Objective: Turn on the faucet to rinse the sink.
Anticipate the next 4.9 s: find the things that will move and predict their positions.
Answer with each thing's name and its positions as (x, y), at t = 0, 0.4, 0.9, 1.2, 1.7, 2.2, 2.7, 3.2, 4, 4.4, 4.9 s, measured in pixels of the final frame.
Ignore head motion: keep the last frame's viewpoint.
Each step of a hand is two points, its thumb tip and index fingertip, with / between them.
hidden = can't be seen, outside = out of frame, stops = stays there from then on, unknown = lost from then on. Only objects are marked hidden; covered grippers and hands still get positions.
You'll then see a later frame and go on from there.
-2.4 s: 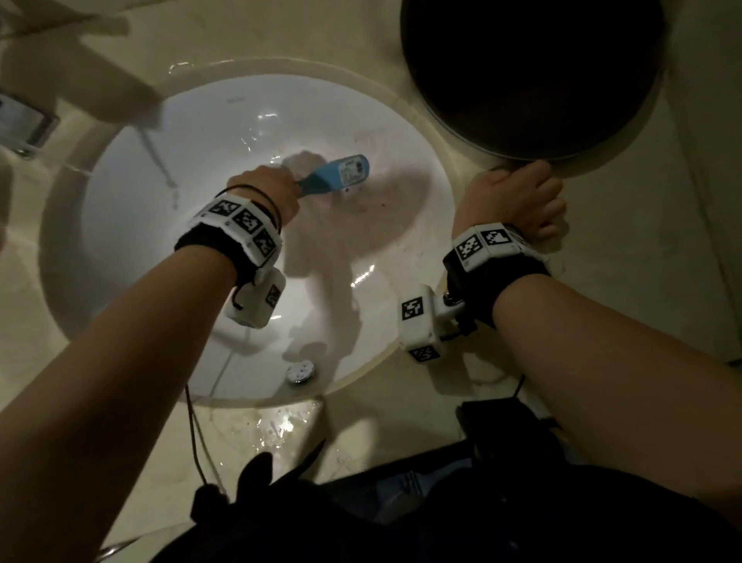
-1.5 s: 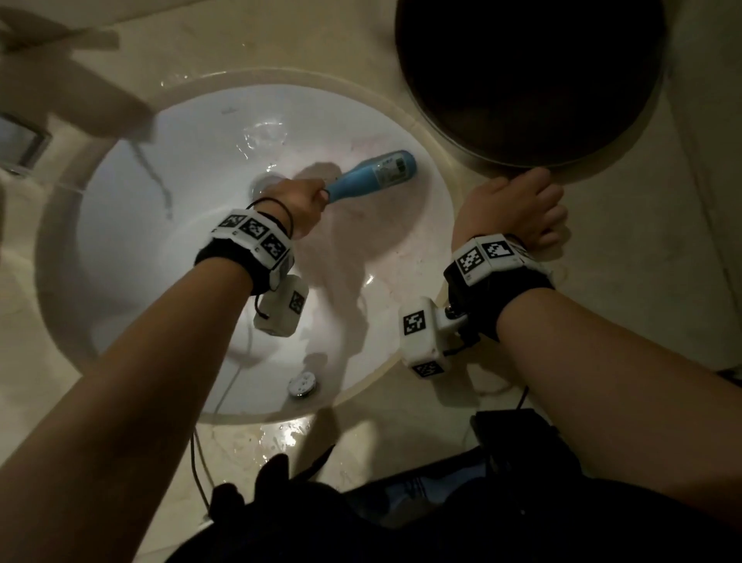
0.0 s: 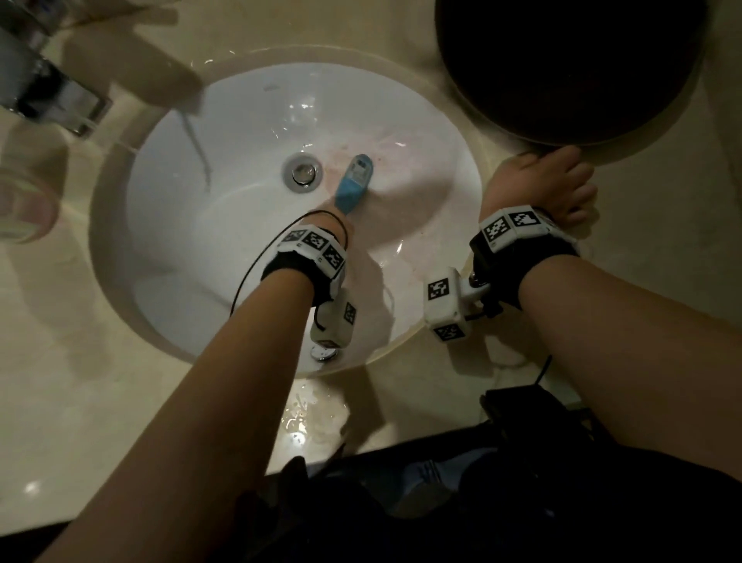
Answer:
blue scrub brush: (351, 188) (295, 176) (190, 161) (114, 168) (192, 183) (306, 176) (304, 169) (315, 188) (346, 220) (308, 177) (337, 169)
left hand: (347, 231)/(346, 234) (297, 222)/(286, 213) (183, 217)/(167, 211) (105, 239)/(70, 209) (162, 223)/(153, 219) (271, 201)/(277, 204) (284, 203)/(281, 209) (286, 218)/(287, 223) (303, 231)/(305, 246) (279, 214)/(278, 217) (306, 201)/(301, 205)
right hand: (533, 161)/(552, 162) (536, 160)/(552, 161) (524, 158)/(542, 159) (509, 160)/(532, 157) (515, 158)/(534, 157) (512, 156)/(532, 162) (519, 161)/(537, 163) (516, 160)/(532, 162) stops

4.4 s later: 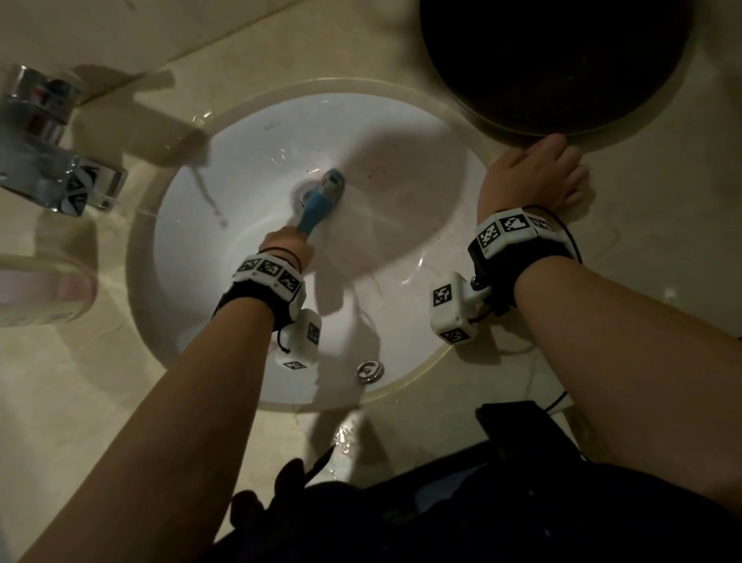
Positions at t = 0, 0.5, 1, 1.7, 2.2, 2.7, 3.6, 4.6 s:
blue scrub brush: (319, 203) (345, 191) (347, 186) (307, 195) (305, 185) (286, 201) (172, 235) (326, 180)
left hand: (298, 245)/(296, 247) (321, 227)/(316, 231) (310, 218)/(310, 203) (301, 235)/(296, 238) (281, 219)/(276, 222) (282, 248)/(282, 253) (150, 309)/(132, 290) (127, 317)/(159, 321)
right hand: (526, 155)/(539, 153) (525, 158)/(538, 155) (524, 156)/(539, 155) (523, 158)/(536, 156) (523, 158)/(537, 154) (524, 154)/(537, 153) (152, 271)/(158, 303) (351, 177)/(371, 187)

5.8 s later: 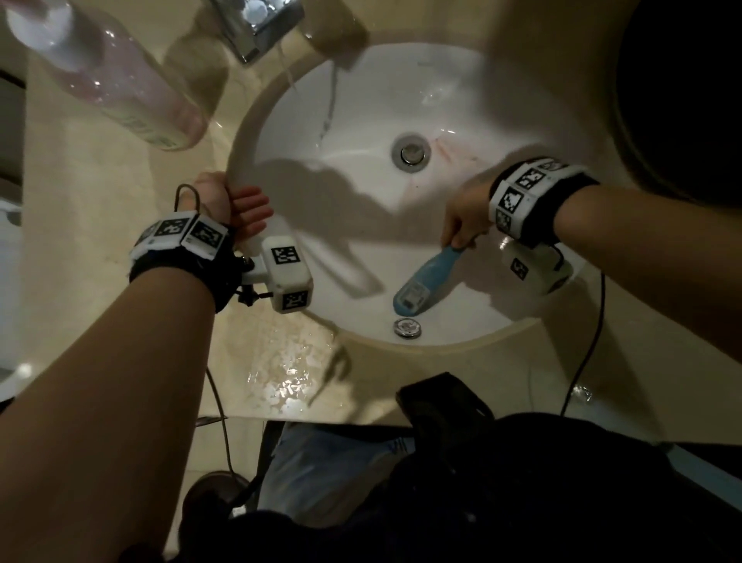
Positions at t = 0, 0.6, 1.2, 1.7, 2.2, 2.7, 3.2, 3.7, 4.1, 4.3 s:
blue scrub brush: (429, 279) (413, 193) (422, 169) (430, 270) (417, 236) (408, 295) (363, 211) (328, 82) (328, 134) (388, 249)
right hand: (456, 242)/(446, 245) (438, 194)/(445, 187) (449, 175)/(454, 171) (461, 243)/(457, 247) (446, 207)/(436, 209) (440, 260)/(428, 268) (410, 196)/(408, 217) (374, 103)/(356, 113) (371, 137)/(361, 157) (422, 228)/(420, 240)

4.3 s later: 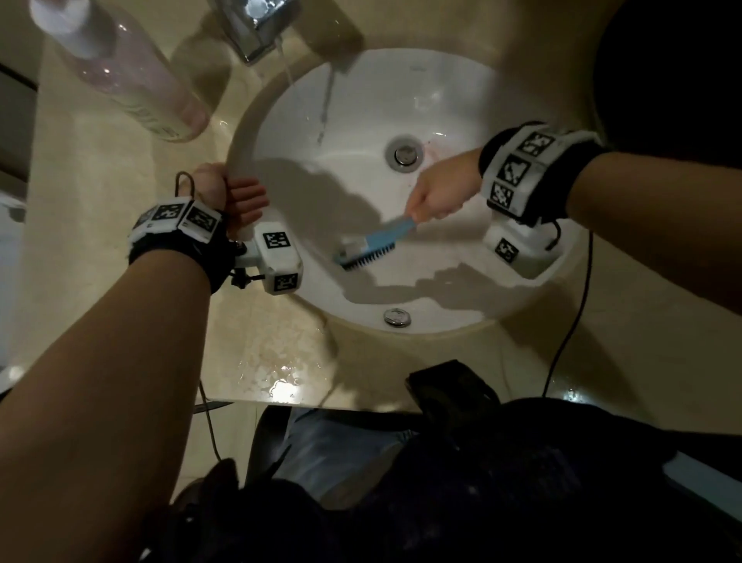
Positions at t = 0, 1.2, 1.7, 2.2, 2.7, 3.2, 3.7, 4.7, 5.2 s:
blue scrub brush: (379, 240) (477, 259) (435, 214) (389, 165) (313, 81) (458, 227) (502, 237) (461, 275) (453, 253)
right hand: (412, 220)/(410, 232) (496, 224)/(482, 231) unknown

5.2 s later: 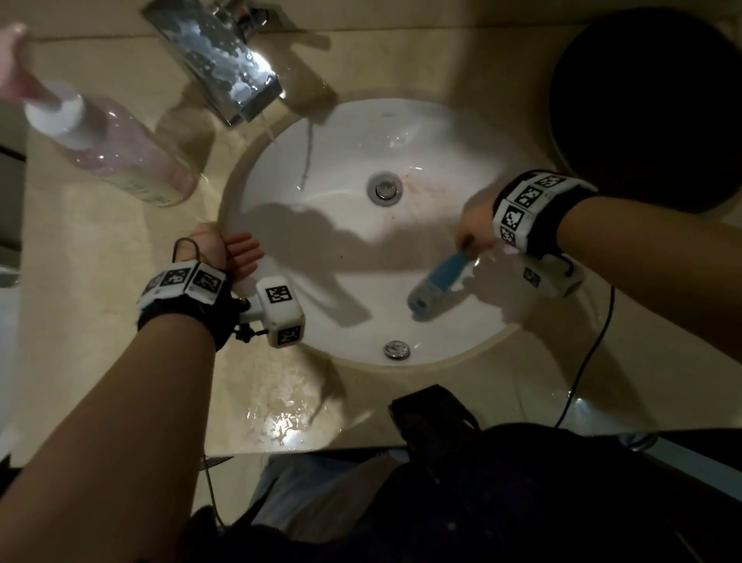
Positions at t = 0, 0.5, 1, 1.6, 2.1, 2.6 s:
blue scrub brush: (442, 280) (450, 269) (428, 214) (427, 207) (411, 234) (441, 193)
left hand: (218, 231)/(250, 239) (218, 232)/(251, 238) (220, 229)/(263, 237) (211, 233)/(250, 244) (240, 315)/(269, 313) (239, 316)/(269, 311)
right hand: (470, 250)/(473, 249) (479, 239)/(474, 234) (463, 214)/(463, 213) (457, 230)/(462, 221) (439, 241)/(450, 251) (458, 227)/(465, 221)

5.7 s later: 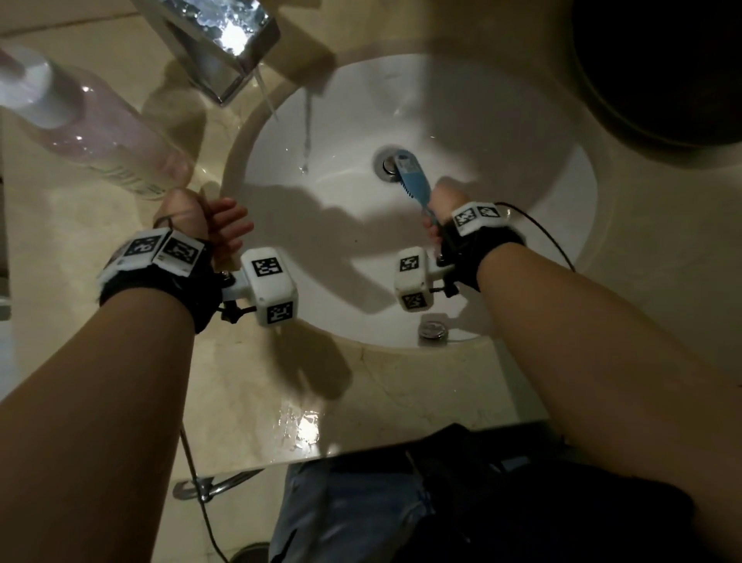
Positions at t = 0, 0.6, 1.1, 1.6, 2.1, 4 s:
blue scrub brush: (414, 180) (396, 187) (420, 176) (436, 182) (308, 148) (435, 171)
right hand: (428, 196)/(424, 204) (428, 195)/(426, 201) (450, 178)/(461, 176) (471, 189)/(470, 183) (355, 145)/(348, 149) (467, 212)/(473, 203)

